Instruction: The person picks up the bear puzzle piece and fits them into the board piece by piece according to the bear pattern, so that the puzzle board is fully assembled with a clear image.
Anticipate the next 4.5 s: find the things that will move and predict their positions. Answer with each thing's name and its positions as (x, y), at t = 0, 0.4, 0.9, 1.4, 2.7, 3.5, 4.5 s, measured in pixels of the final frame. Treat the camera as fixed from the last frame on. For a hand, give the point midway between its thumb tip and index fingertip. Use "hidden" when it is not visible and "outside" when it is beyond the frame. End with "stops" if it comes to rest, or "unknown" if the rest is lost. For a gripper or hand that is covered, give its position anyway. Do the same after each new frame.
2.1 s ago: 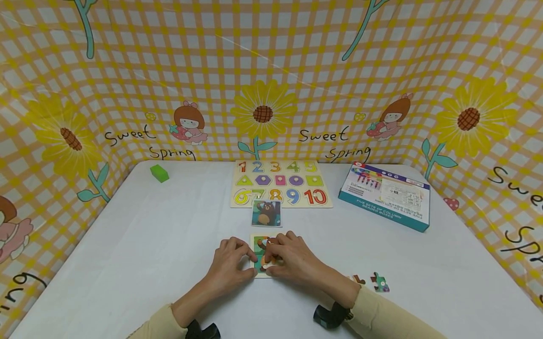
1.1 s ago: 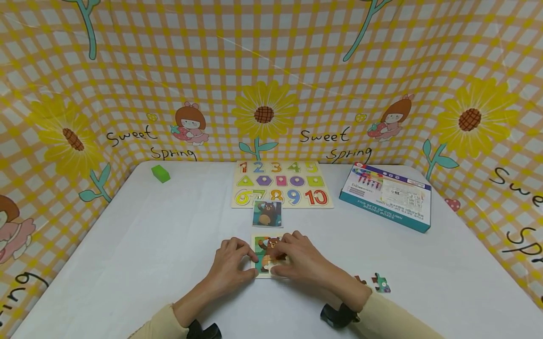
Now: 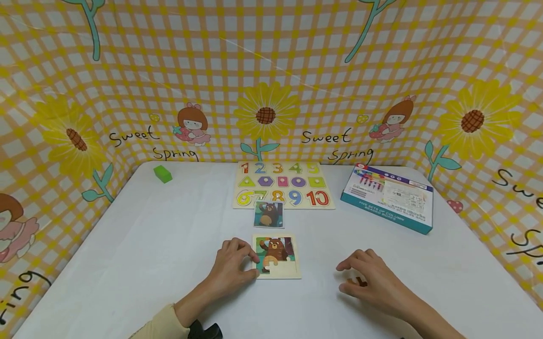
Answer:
orange and brown bear belly puzzle piece: (358, 282) (357, 285) (356, 285) (355, 285) (354, 284) (314, 266) (275, 263)
right hand: (351, 277) (363, 283) (371, 283) (372, 283) (369, 281) (333, 264) (298, 261)

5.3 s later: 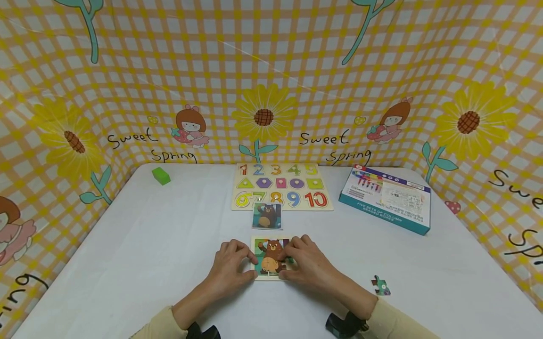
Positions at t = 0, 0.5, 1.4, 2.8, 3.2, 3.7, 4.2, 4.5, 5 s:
right hand: (294, 267) (294, 268) (294, 268) (294, 267) (294, 268) (294, 267) (294, 268) (295, 268) (321, 265)

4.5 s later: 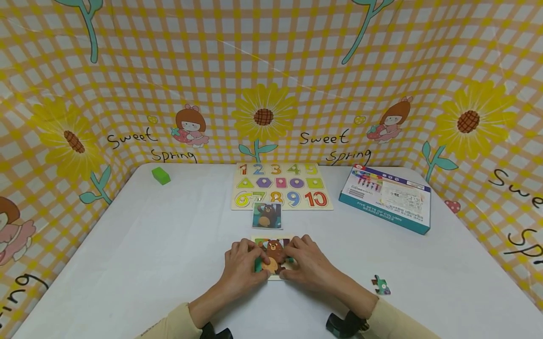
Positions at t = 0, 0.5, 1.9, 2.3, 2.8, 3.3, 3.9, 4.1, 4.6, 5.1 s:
teal corner puzzle piece: (381, 284) hidden (381, 285) (381, 284) (381, 284) (380, 284) (364, 276) (347, 272) (307, 268) (291, 267)
right hand: (295, 268) (321, 264) (395, 285) (395, 285) (395, 286) (395, 285) (378, 277) (361, 273) (325, 269) (310, 266)

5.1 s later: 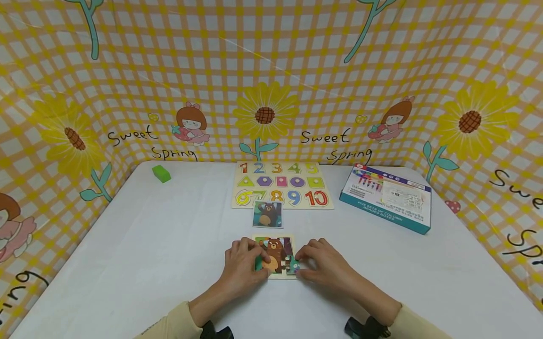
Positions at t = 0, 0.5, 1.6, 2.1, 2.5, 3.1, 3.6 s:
left hand: (282, 266) (282, 266) (290, 265) (295, 266) stops

